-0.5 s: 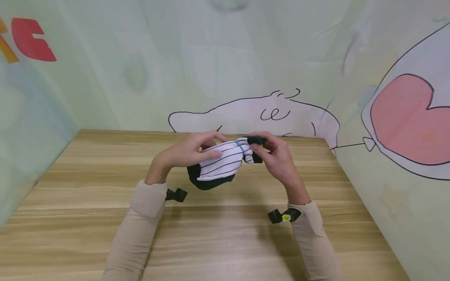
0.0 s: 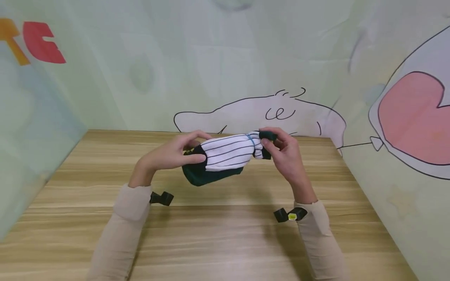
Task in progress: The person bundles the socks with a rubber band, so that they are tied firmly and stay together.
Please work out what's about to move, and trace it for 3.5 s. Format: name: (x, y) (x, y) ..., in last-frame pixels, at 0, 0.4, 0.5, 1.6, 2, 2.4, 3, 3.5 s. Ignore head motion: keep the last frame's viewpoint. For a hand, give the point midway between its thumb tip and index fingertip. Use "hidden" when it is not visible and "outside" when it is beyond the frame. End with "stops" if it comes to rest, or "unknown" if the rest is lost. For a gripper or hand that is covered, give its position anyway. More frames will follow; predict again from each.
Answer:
bundle of striped white and dark green socks: (226, 157) (221, 154) (220, 153) (218, 164) (218, 171) (217, 174) stops
left hand: (202, 150) (185, 142) (184, 141) (187, 153) (188, 159) (188, 164) (185, 168) (184, 168)
right hand: (252, 136) (248, 139) (246, 140) (239, 152) (238, 159) (236, 163) stops

